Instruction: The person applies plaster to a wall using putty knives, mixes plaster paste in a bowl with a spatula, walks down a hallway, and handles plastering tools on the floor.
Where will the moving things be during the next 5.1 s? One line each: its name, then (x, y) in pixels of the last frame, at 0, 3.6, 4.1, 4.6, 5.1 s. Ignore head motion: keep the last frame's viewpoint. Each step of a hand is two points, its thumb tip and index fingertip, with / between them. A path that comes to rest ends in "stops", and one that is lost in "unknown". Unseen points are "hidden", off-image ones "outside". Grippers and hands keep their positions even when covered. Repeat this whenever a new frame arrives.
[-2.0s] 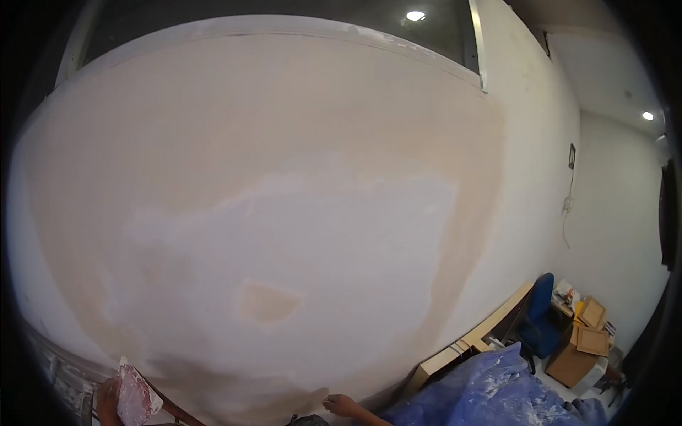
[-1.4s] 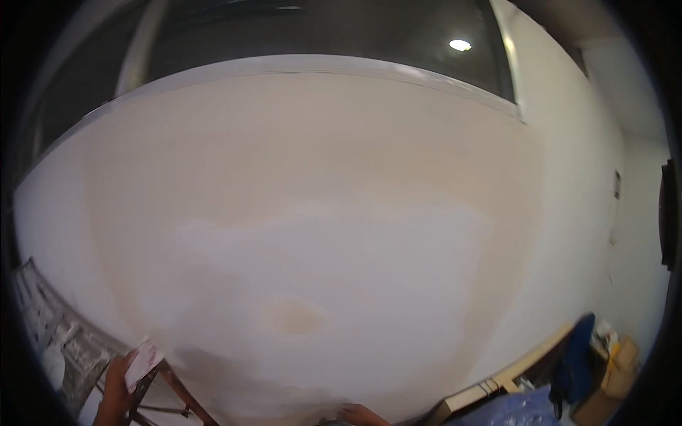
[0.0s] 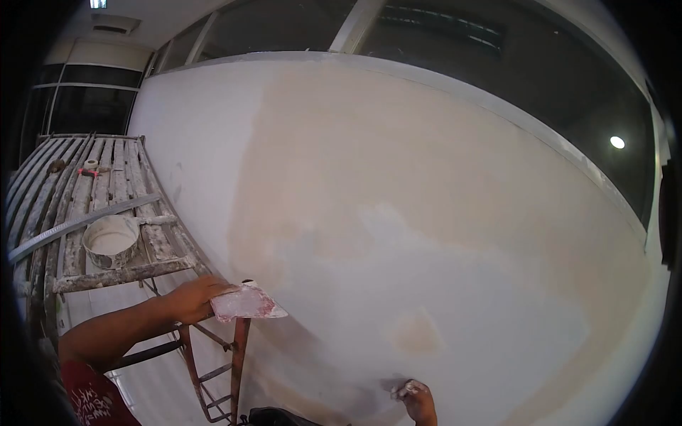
red plastic plaster scraper: (246, 304) hidden (227, 288) stops

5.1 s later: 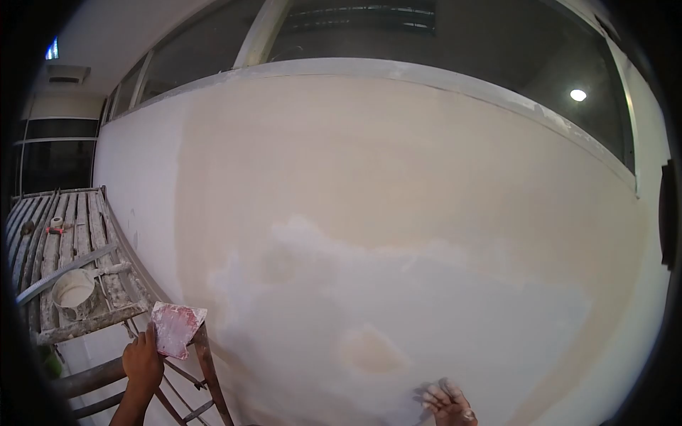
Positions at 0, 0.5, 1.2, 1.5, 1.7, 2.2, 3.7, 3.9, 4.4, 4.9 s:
red plastic plaster scraper: (176, 328) (178, 328) (179, 331) (180, 333) (178, 333) (181, 334) (177, 331) (177, 330) (179, 327) (161, 332)
left hand: (159, 355)/(147, 326) (159, 353)/(148, 326) (159, 353)/(148, 328) (158, 353)/(148, 329) (157, 353)/(148, 330) (155, 354)/(149, 332) (156, 350)/(153, 332) (156, 349)/(153, 330) (170, 347)/(167, 329) (160, 364)/(157, 345)
right hand: (476, 418)/(447, 386) (475, 413)/(451, 386) outside/(457, 401) outside/(453, 408) (482, 420)/(453, 404) (484, 410)/(454, 397) (473, 411)/(443, 390) (469, 407)/(440, 389) (468, 422)/(440, 402) outside/(344, 412)

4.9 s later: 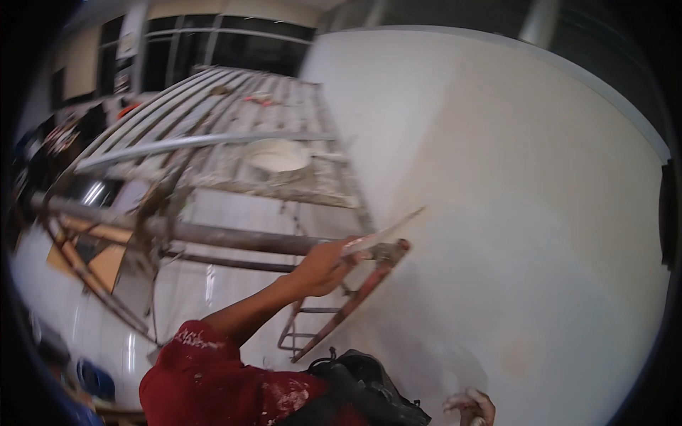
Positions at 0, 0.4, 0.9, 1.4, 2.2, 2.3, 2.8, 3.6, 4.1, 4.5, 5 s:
red plastic plaster scraper: (382, 233) (182, 214) (127, 174) hidden hidden hidden hidden (234, 313) (234, 347) (244, 330) (237, 330)
round bowl of plaster: (277, 160) (277, 160) (277, 160) (304, 155) (358, 174) (365, 211) (389, 381) (275, 392) stops
putty knife with handle: (325, 155) (325, 155) (320, 167) hidden hidden hidden hidden (278, 415) (277, 400) (272, 396) (272, 396)
left hand: (359, 260)/(364, 242) (191, 230)/(193, 210) (127, 200)/(130, 198) (129, 202)/(126, 196) (121, 217)/(118, 208) (122, 226)/(119, 218) (175, 340)/(178, 340) (221, 322)/(221, 322) (224, 345)/(221, 346) (238, 329)/(234, 330) (231, 331)/(227, 330)
right hand: outside/(468, 392) (369, 299)/(362, 283) (321, 161)/(320, 162) (341, 161)/(341, 157) (377, 162)/(375, 161) (394, 175)/(391, 173) (359, 388)/(366, 390) (268, 409)/(267, 410) (271, 402)/(275, 406) (243, 403)/(243, 405) (263, 361)/(270, 363)

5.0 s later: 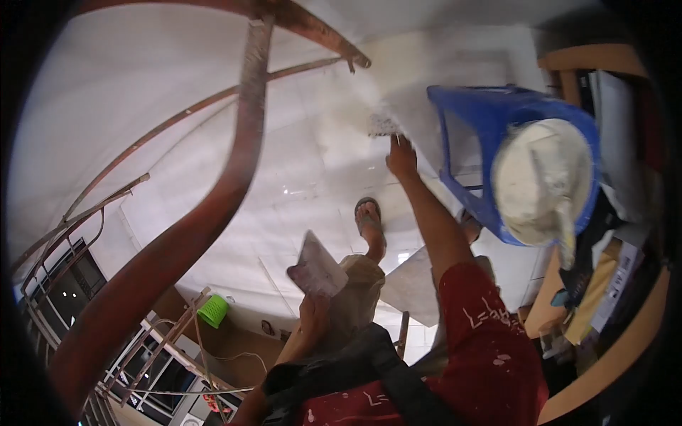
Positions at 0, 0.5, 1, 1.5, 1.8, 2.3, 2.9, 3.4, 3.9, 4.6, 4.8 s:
red plastic plaster scraper: (317, 268) (315, 265) (329, 294) outside outside hidden (642, 299) (616, 250) (583, 246) (568, 294) (564, 283)
white plaster-covered scraper blade: (382, 125) (383, 134) (409, 253) (602, 374) outside outside (560, 313) (556, 252) (552, 230) (545, 212) (544, 208)
left hand: (322, 294)/(324, 295) (321, 290)/(323, 290) (328, 317)/(329, 302) outside outside unknown
right hand: (391, 154)/(392, 136) (394, 142)/(388, 128) (433, 267)/(426, 255) unknown

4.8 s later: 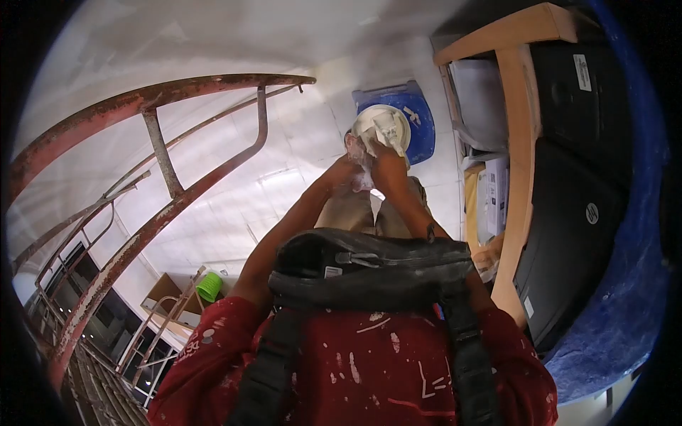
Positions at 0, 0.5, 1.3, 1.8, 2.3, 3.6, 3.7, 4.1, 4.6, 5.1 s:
red plastic plaster scraper: (358, 155) (360, 160) (343, 133) (360, 150) (347, 149) (331, 139) (333, 140) (345, 146) (355, 174) (350, 176)
white plaster-covered scraper blade: (370, 141) (370, 144) (399, 166) (405, 140) (391, 154) (367, 163) (365, 159) (360, 166) (367, 156) (361, 155)
left hand: (364, 170)/(370, 159) (360, 172)/(366, 166) (347, 165)/(350, 160) (346, 168)/(356, 149) (321, 162)/(328, 149) (328, 146)/(336, 135) (330, 147)/(339, 137) (345, 155)/(352, 151) (351, 171)/(357, 164) (346, 174)/(353, 169)
right hand: (377, 156)/(376, 140) (374, 152)/(375, 135) (399, 166)/(398, 160) (399, 143)/(401, 136) (381, 158)/(378, 145) (379, 190)/(368, 165) (380, 188)/(371, 163) (378, 180)/(367, 159) (379, 172)/(371, 149) (373, 168)/(369, 149)

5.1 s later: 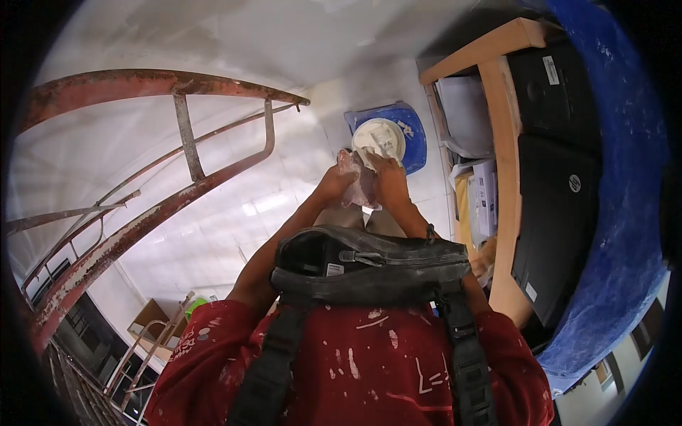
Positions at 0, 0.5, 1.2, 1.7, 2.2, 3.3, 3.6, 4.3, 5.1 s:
red plastic plaster scraper: (358, 178) (320, 172) (317, 173) (329, 176) (362, 192) (375, 189) (374, 192) (367, 182) (328, 207)
round bowl of plaster: (378, 143) (378, 143) (378, 143) (378, 143) (378, 143) (372, 142) (373, 141) (376, 139) (327, 171)
putty knife with handle: (386, 142) (386, 142) (386, 142) (386, 142) (386, 142) (376, 145) (378, 145) (382, 139) (338, 170)
white plaster-covered scraper blade: (367, 159) (394, 157) (397, 174) (434, 165) (391, 96) (379, 98) (392, 98) (434, 127) (412, 125)
left hand: (355, 175)/(360, 172) (315, 173)/(318, 171) (309, 175)/(313, 175) (307, 151)/(314, 163) (353, 167)/(348, 167) (365, 169)/(358, 166) (365, 171)/(364, 167) (356, 160)/(354, 156) (312, 189)/(311, 184)
right hand: (378, 170)/(374, 153) (398, 157)/(398, 150) (405, 177)/(409, 168) (446, 149)/(446, 154) (394, 88)/(389, 80) (369, 88)/(371, 87) (385, 89)/(386, 87) (440, 124)/(436, 119) (422, 124)/(421, 119)

